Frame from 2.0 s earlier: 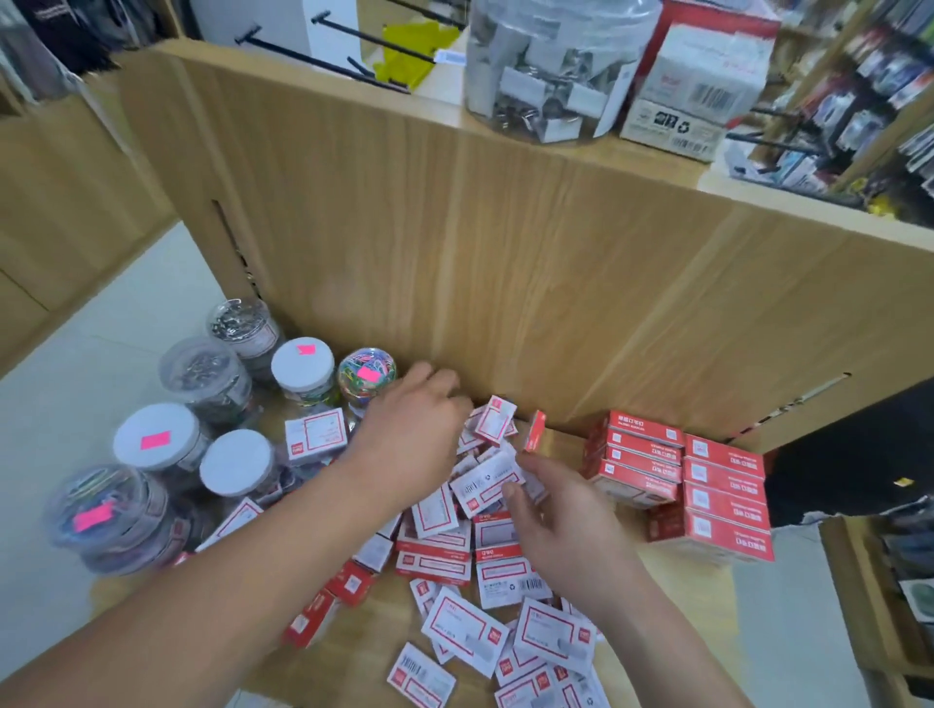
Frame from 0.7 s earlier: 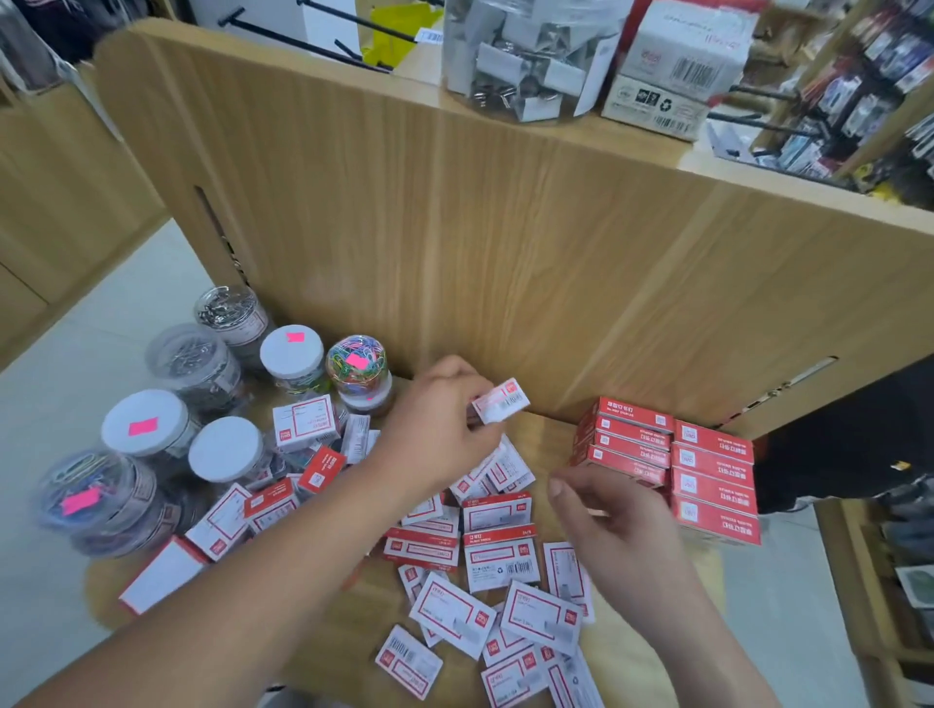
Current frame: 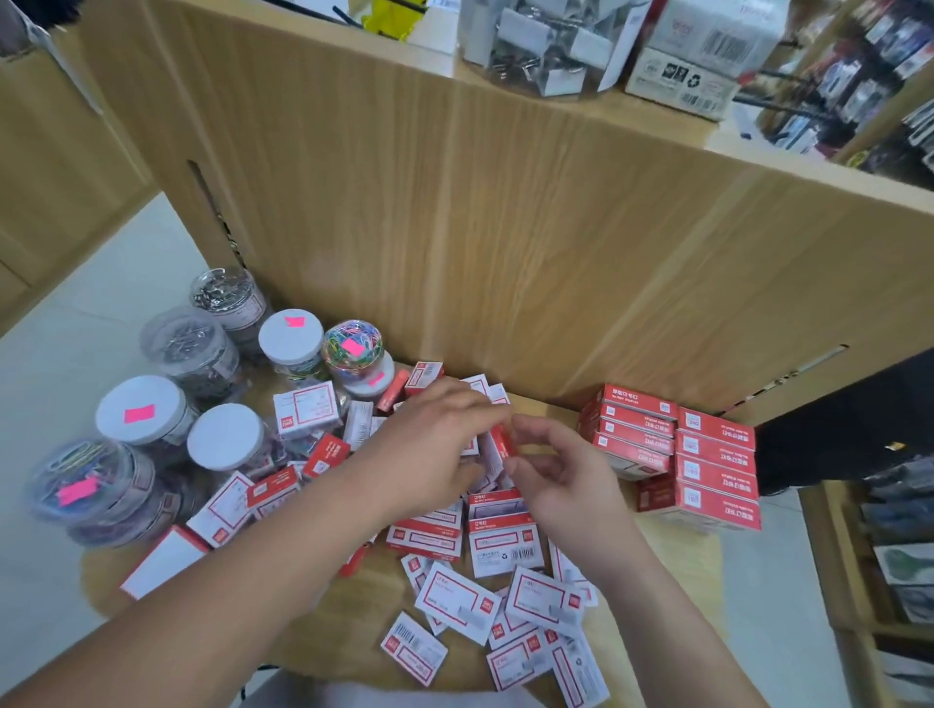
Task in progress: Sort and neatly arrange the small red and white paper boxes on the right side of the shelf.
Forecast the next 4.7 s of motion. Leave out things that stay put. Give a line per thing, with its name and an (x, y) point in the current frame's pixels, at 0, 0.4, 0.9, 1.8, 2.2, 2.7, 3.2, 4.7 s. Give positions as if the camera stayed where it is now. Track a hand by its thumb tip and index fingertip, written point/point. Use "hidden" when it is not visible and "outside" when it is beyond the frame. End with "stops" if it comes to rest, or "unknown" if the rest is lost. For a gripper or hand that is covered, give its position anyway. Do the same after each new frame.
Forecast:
small red and white paper box: (496, 445) (468, 428) (521, 429) (553, 405) (560, 392) (538, 412) hidden (559, 398)
small red and white paper box: (496, 502) (496, 502) (496, 502) (496, 502) (496, 502) (512, 502) (529, 440) (642, 432)
left hand: (472, 465)/(509, 416) (457, 426)/(459, 408) (486, 398)/(488, 375) (519, 420)/(527, 387) (511, 417)/(521, 401) (501, 509)/(484, 501) (497, 418)/(502, 436) (533, 392)/(530, 383)
right hand: (515, 462)/(508, 424) (502, 455)/(487, 459) (546, 431)/(525, 426) (572, 418)/(588, 379) (564, 395)/(568, 370) (557, 414)/(567, 418) (562, 435)/(551, 418) (666, 423)/(665, 416)

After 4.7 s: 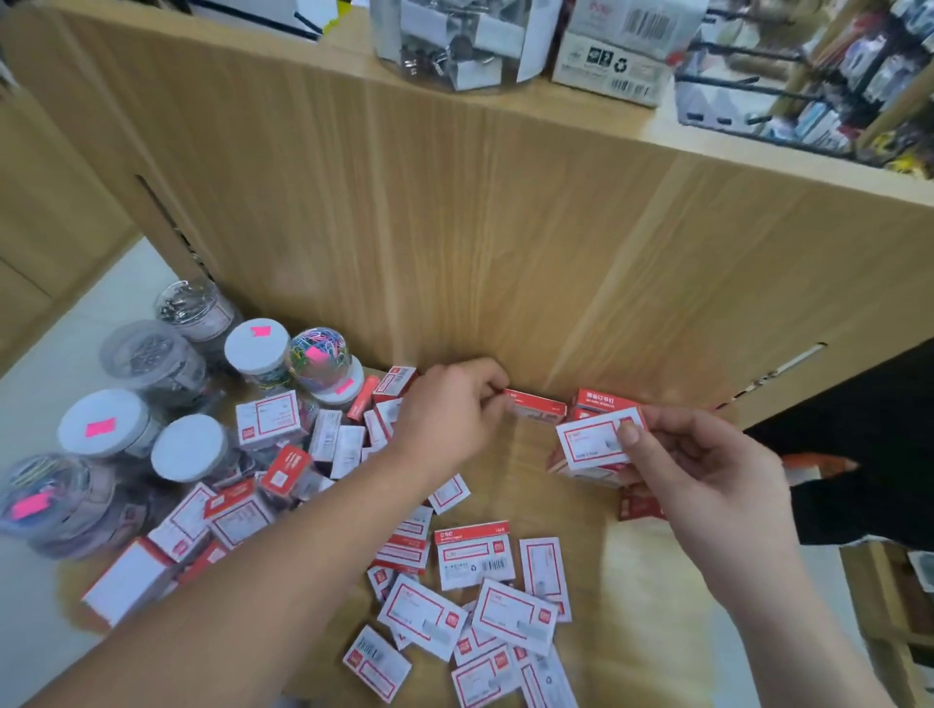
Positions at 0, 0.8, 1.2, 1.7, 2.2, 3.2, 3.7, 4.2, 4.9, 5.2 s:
small red and white paper box: (601, 439) (571, 448) (506, 432) (531, 419) (520, 430) (520, 430) (530, 419) (531, 415) stops
small red and white paper box: (471, 533) (471, 533) (471, 533) (471, 533) (487, 532) (524, 467) (597, 457) (584, 461) (566, 466) (566, 463)
left hand: (505, 397)/(502, 388) (491, 387)/(499, 386) (494, 429)/(492, 419) (520, 412)/(495, 397) (493, 522)/(474, 506) (473, 436)/(479, 440) (506, 420)/(491, 422) (493, 404)/(475, 416) (502, 407)/(480, 412) (512, 414)/(482, 412)
right hand: (630, 429)/(628, 423) (602, 441)/(599, 437) (572, 418)/(574, 413) (600, 441)/(591, 443) (532, 542)/(533, 549) (536, 471)/(548, 460) (610, 463)/(625, 462) (597, 467)/(613, 466) (579, 469)/(591, 462) (578, 470)/(590, 463)

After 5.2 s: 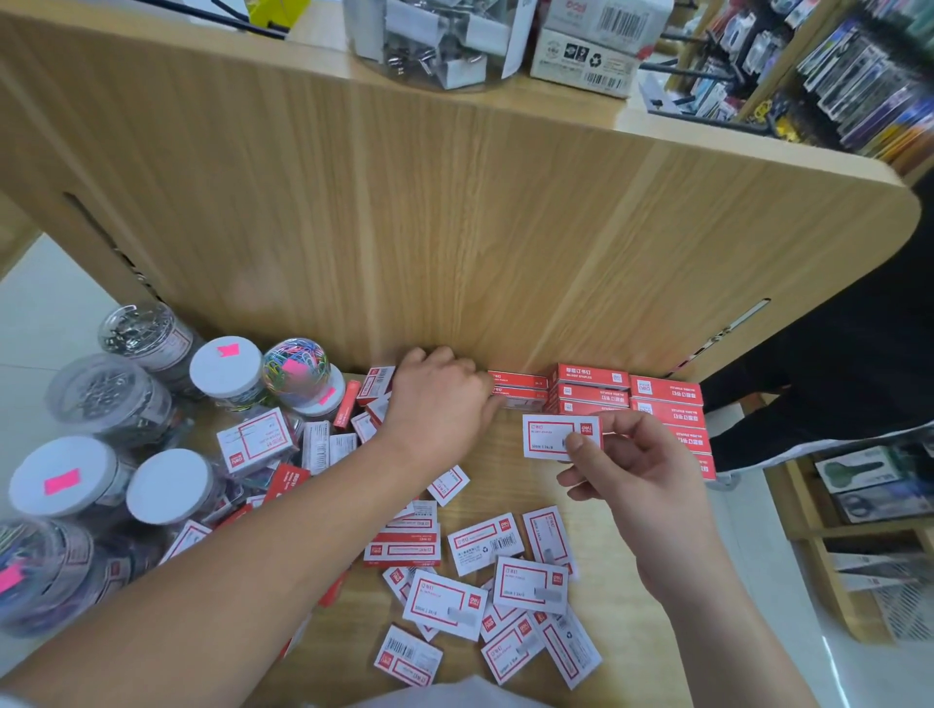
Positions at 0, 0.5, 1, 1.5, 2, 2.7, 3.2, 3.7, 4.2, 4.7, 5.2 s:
small red and white paper box: (562, 436) (544, 419) (502, 428) (498, 435) (495, 415) (508, 414) (518, 403) stops
small red and white paper box: (486, 543) (486, 543) (486, 543) (486, 543) (486, 543) (486, 543) (486, 543) (488, 542) (475, 515) (448, 502) (457, 492)
small red and white paper box: (530, 585) (530, 585) (530, 585) (530, 585) (530, 585) (530, 585) (530, 585) (524, 585) (557, 576) (545, 489) (519, 476)
left hand: (498, 398)/(469, 401) (535, 414)/(523, 429) (473, 420)/(500, 401) (458, 440)/(483, 417) (495, 439)/(486, 406) (488, 415)/(475, 402) (509, 406)/(472, 402) (492, 574)/(460, 526) (468, 530)/(475, 497) (432, 516)/(436, 491) (430, 501)/(438, 423)
right hand: (576, 441)/(585, 432) (529, 429)/(545, 422) (530, 423)/(533, 387) (521, 438)/(513, 417) (513, 425)/(517, 414) (591, 465)/(590, 470) (578, 505)/(575, 513) (534, 571)/(548, 538) (544, 596)/(571, 588) (541, 496)/(545, 461) (535, 485)/(533, 462)

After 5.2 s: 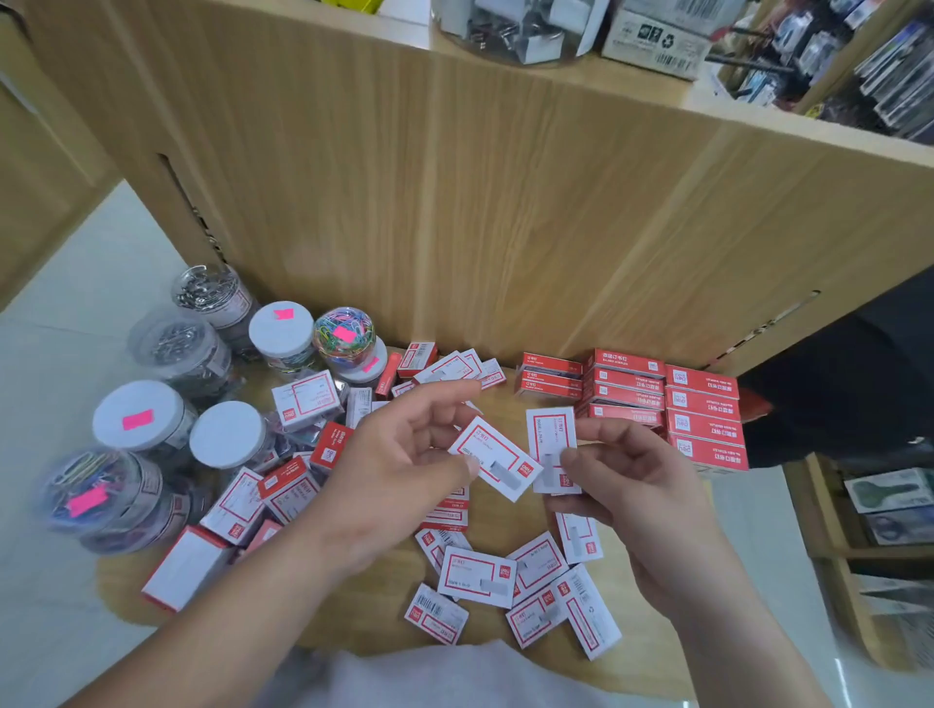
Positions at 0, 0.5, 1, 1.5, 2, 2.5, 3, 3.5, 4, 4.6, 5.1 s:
small red and white paper box: (495, 458) (486, 440) (500, 471) (511, 458) (527, 429) (541, 406) stops
small red and white paper box: (553, 450) (567, 450) (561, 459) (540, 440) (534, 415) (545, 392) stops
small red and white paper box: (578, 534) (578, 534) (578, 534) (578, 534) (578, 534) (578, 534) (578, 534) (588, 517) (561, 481) (537, 443) (538, 428)
small red and white paper box: (477, 577) (477, 577) (477, 577) (477, 577) (477, 577) (477, 577) (477, 577) (477, 577) (485, 567) (504, 457) (531, 443)
left hand: (469, 464)/(481, 391) (469, 448)/(479, 408) (481, 463)/(481, 406) (493, 447)/(493, 407) (510, 438)/(512, 406) (529, 405)/(499, 398) (519, 412)/(496, 405) (508, 511)/(512, 499) (490, 604)/(473, 560) (500, 466)/(490, 424) (510, 454)/(523, 419)
right hand: (570, 458)/(568, 436) (570, 463)/(576, 405) (567, 442)/(560, 401) (526, 467)/(525, 437) (562, 435)/(559, 398) (591, 439)/(590, 432) (589, 463)/(587, 445) (575, 528)/(591, 509) (575, 488)/(575, 470) (553, 449)/(547, 433) (552, 458)/(539, 421)

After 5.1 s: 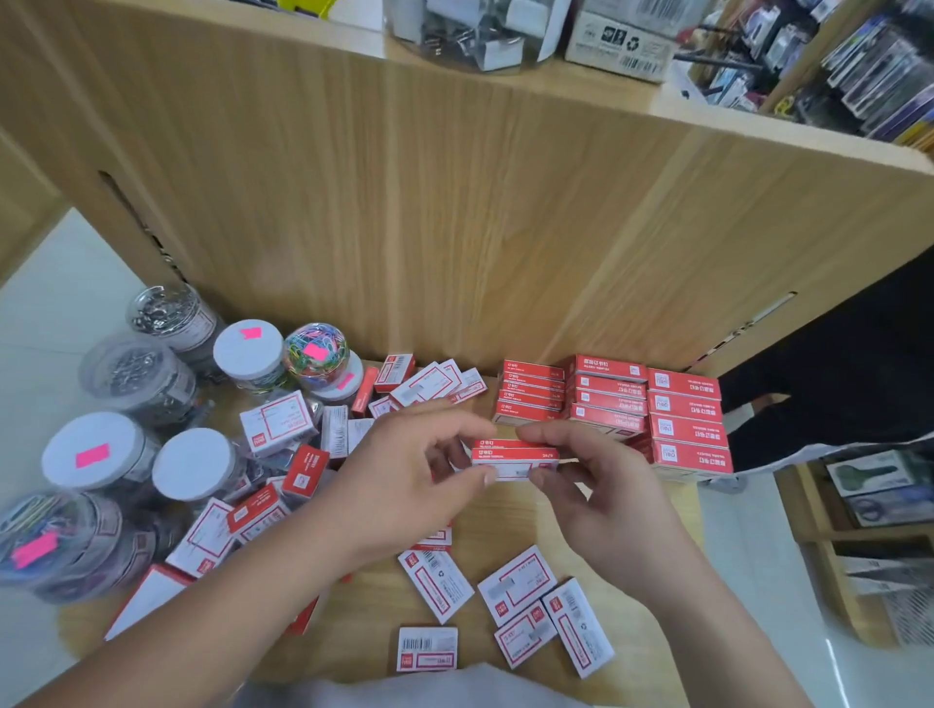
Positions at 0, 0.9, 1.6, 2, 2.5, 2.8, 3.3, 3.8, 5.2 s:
small red and white paper box: (518, 445) (527, 425) stops
small red and white paper box: (512, 460) (524, 436) stops
small red and white paper box: (517, 584) (517, 584) (517, 584) (526, 582) (519, 472) (533, 453) (528, 442) stops
small red and white paper box: (578, 626) (578, 626) (578, 626) (581, 622) (594, 565) (587, 504) (587, 491) (546, 491) (524, 467)
left hand: (491, 472)/(504, 434) (501, 441)/(478, 435) (504, 466)/(493, 459) (524, 650)/(503, 581) (509, 485)/(505, 468) (512, 467)/(500, 449) (507, 455)/(492, 438) (524, 509)/(524, 455) (405, 561)/(406, 520)
right hand: (535, 473)/(519, 437) (543, 443)/(558, 466) (561, 502)/(568, 493) (571, 661)/(587, 649) (590, 576)/(607, 578) (581, 522)/(598, 513) (587, 506)/(591, 501) (551, 520)/(555, 476) (523, 483)/(541, 459)

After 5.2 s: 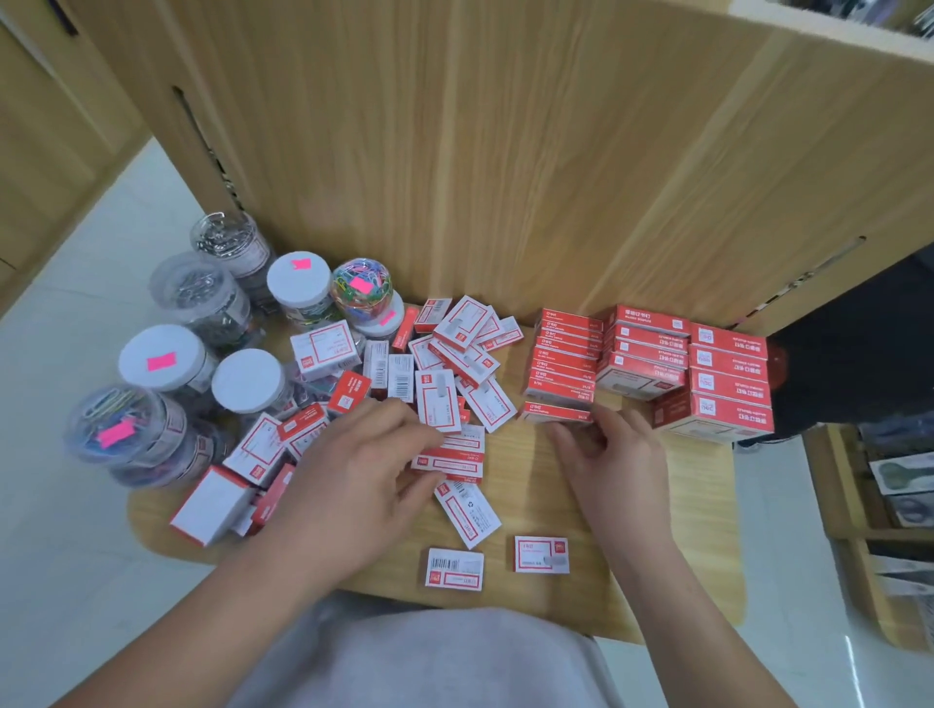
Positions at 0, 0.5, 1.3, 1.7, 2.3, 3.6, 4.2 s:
small red and white paper box: (450, 458) (457, 457) (528, 439) (551, 423) (565, 422) (555, 411) hidden
small red and white paper box: (458, 474) (458, 474) hidden hidden hidden (496, 433) (555, 427)
small red and white paper box: (467, 511) (467, 511) (467, 511) (467, 511) (475, 513) (433, 497) hidden
left hand: (438, 484)/(441, 447) (427, 488)/(428, 459) (498, 431)/(511, 421) (505, 429)/(522, 417) (451, 526)/(470, 489) (480, 437)/(487, 386) (535, 445)/(538, 417)
right hand: (555, 427)/(574, 406) (563, 422)/(575, 432) (557, 437)/(541, 425) (559, 437)/(548, 421) (575, 439)/(587, 419) (562, 426)/(576, 434) (577, 442)/(580, 419)

